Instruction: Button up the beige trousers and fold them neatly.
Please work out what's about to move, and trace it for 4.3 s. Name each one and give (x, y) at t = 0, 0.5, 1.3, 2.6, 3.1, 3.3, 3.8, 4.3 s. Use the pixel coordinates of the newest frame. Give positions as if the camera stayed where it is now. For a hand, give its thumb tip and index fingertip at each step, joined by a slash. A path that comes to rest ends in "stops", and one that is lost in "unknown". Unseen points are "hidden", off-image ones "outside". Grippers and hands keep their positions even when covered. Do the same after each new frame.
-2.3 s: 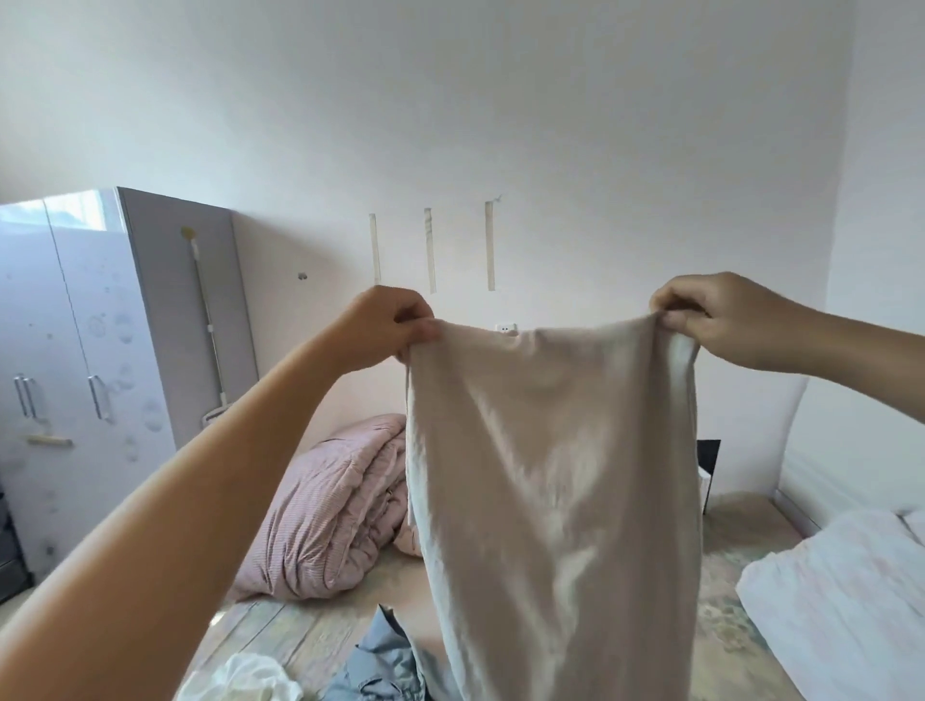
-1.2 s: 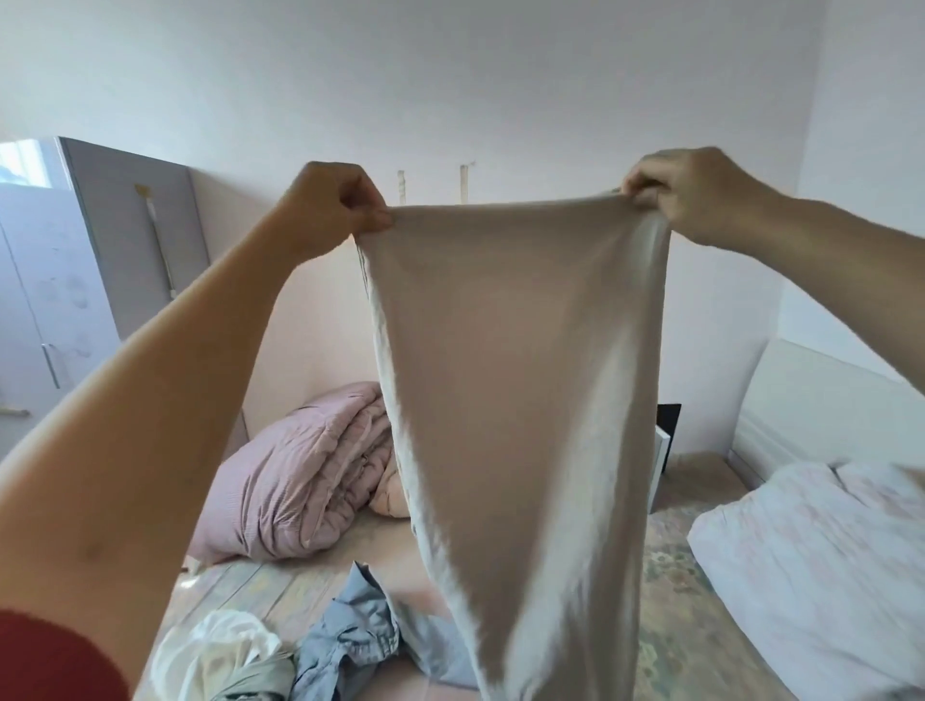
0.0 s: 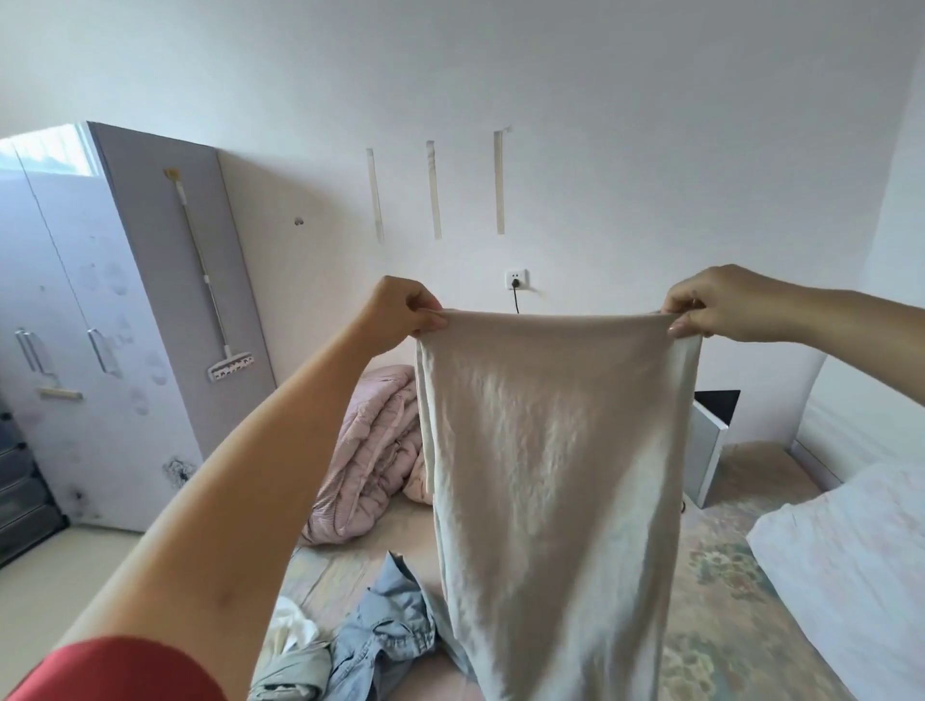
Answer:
beige trousers: (552, 528) (563, 456) outside outside outside outside outside outside
left hand: (434, 330)/(434, 320) (462, 306)/(468, 307) (444, 679)/(444, 680) outside outside outside outside outside
right hand: (671, 336)/(675, 335) (648, 299)/(641, 297) outside outside outside outside outside outside

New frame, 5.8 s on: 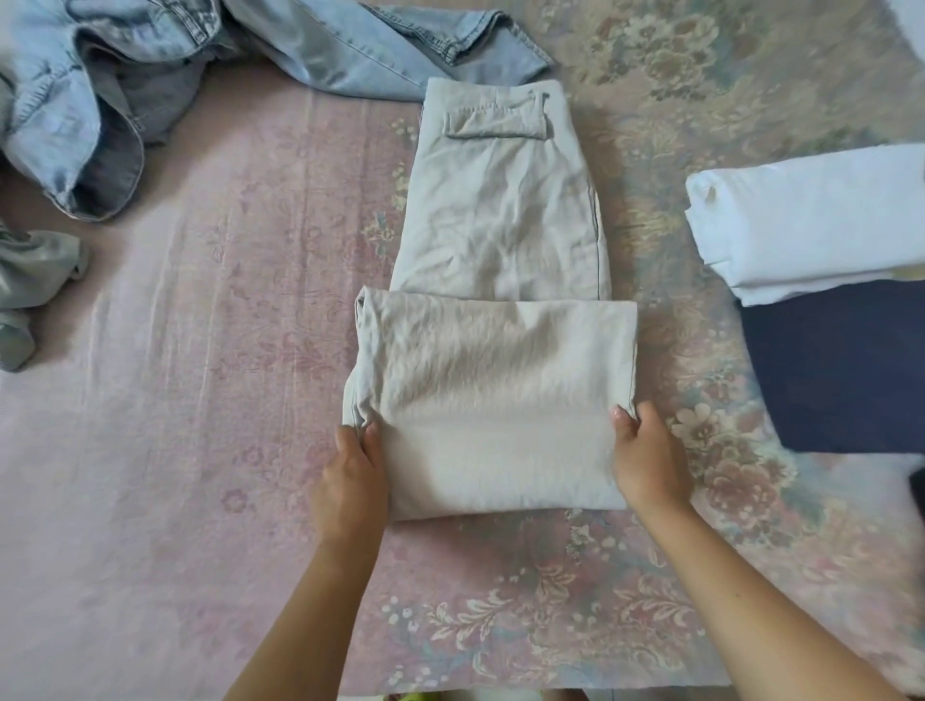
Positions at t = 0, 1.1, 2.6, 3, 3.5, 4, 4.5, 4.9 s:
beige trousers: (499, 332) (491, 336) (474, 381) (480, 389) (464, 375) (466, 374) (462, 395) (467, 393)
left hand: (371, 425)/(359, 450) (420, 501)/(432, 435) (337, 377)/(352, 406) (352, 390)/(353, 415) (316, 446)/(318, 447) (375, 511)/(379, 519) (308, 439)/(326, 463) (328, 414)/(323, 433)
right hand: (627, 401)/(629, 427) (574, 500)/(566, 421) (583, 321)/(591, 343) (564, 262)/(566, 292) (617, 309)/(623, 302) (618, 457)/(614, 456) (608, 396)/(625, 399) (615, 386)/(615, 408)

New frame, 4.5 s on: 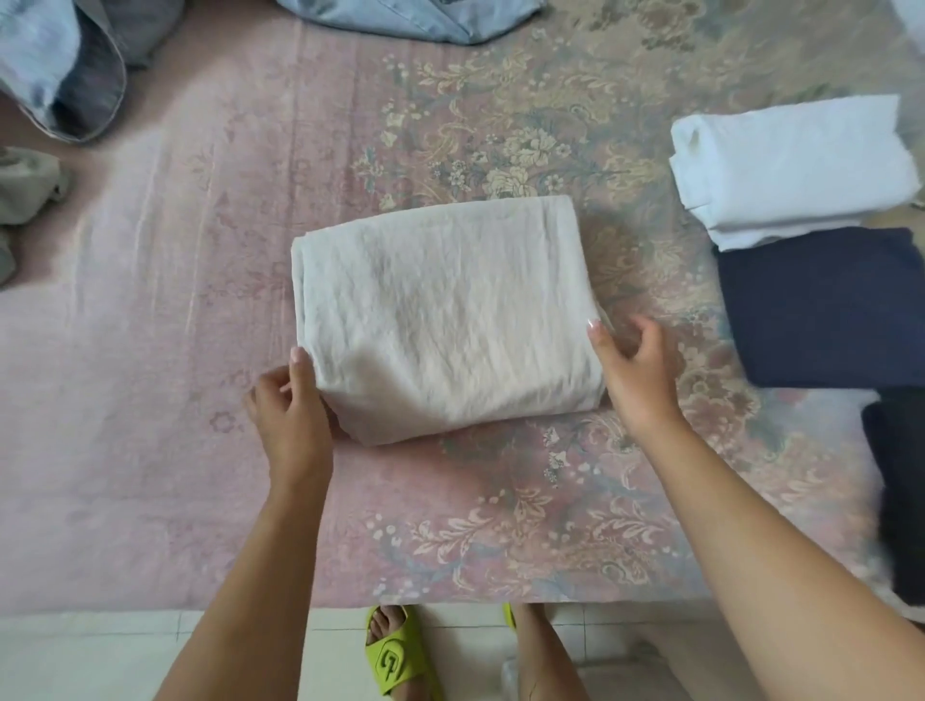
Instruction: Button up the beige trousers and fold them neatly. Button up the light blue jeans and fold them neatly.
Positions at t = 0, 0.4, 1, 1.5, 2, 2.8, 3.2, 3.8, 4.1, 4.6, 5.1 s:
beige trousers: (448, 318) (452, 320) (457, 321) (450, 318) (453, 316) (675, 93) outside (751, 25) (726, 45) (740, 41) (740, 41)
left hand: (297, 352)/(314, 383) (317, 335)/(311, 357) (442, 296)/(437, 251) (405, 302)/(395, 250) (452, 471)/(445, 366) (487, 176)/(592, 83) outside (723, 70)/(708, 34) (693, 104)/(684, 78) (414, 132)/(392, 114) (284, 227)/(260, 186)
right hand: (588, 321)/(604, 331) (596, 319)/(594, 342) (477, 278)/(488, 225) (498, 300)/(503, 252) (509, 457)/(518, 348) (764, 172)/(718, 104) outside (744, 63)/(761, 21) (719, 87)/(740, 42) (624, 118)/(625, 100) (245, 73)/(210, 5)

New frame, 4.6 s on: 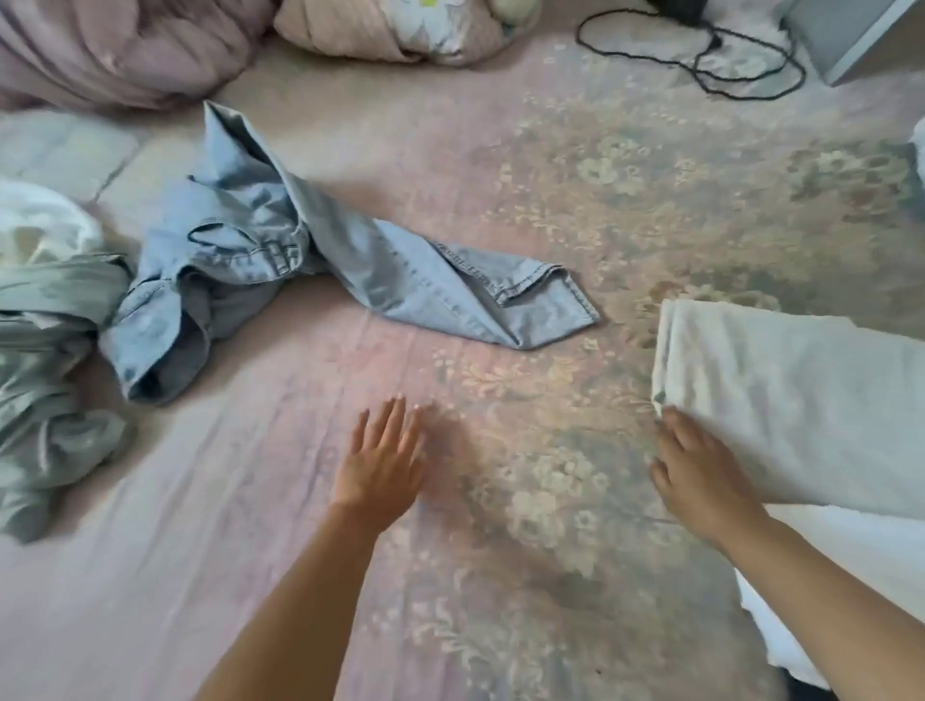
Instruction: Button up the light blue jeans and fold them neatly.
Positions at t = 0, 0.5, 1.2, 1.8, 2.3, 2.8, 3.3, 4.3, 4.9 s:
light blue jeans: (296, 253) (296, 253) (263, 261) (31, 414) hidden hidden hidden hidden hidden
left hand: (432, 449)/(420, 413) (289, 508)/(282, 457) (282, 497)/(273, 448) outside unknown
right hand: (660, 463)/(664, 438) (298, 359)/(283, 310) (305, 297)/(283, 297) outside unknown

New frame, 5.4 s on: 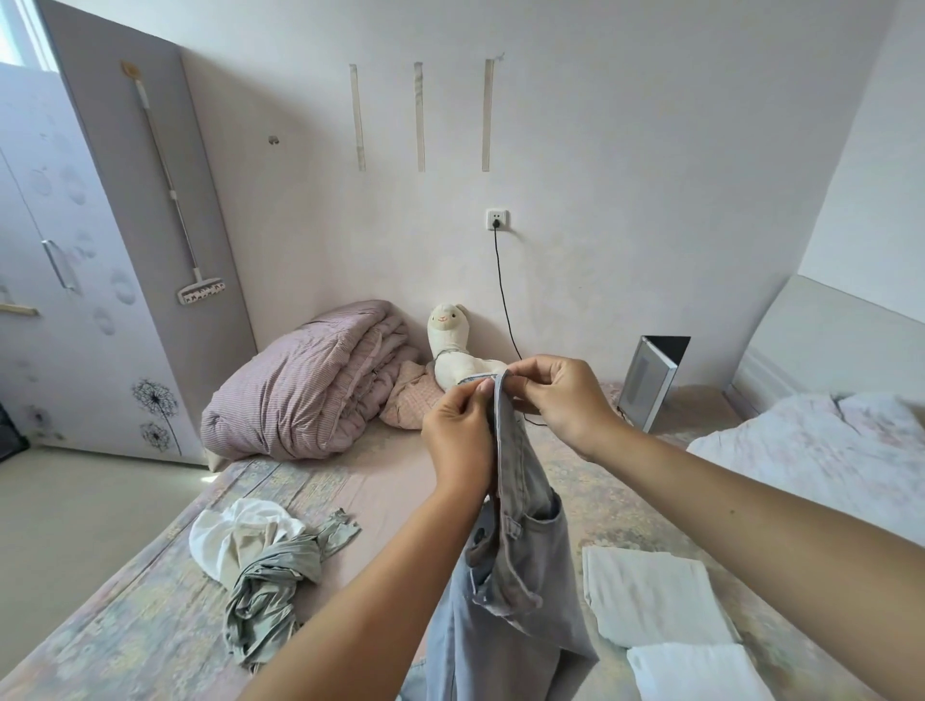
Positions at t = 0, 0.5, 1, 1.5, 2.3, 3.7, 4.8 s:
light blue jeans: (513, 578) (473, 547) (449, 449) (496, 260) (550, 239) (485, 672) (483, 693)
left hand: (490, 385)/(500, 376) (341, 360)/(351, 361) (253, 211)/(263, 217) outside outside (408, 565)/(403, 570) (466, 685)/(472, 657)
right hand: (500, 382)/(498, 377) (592, 339)/(582, 340) (662, 252)/(643, 251) outside outside (544, 556)/(551, 562) (497, 647)/(497, 649)

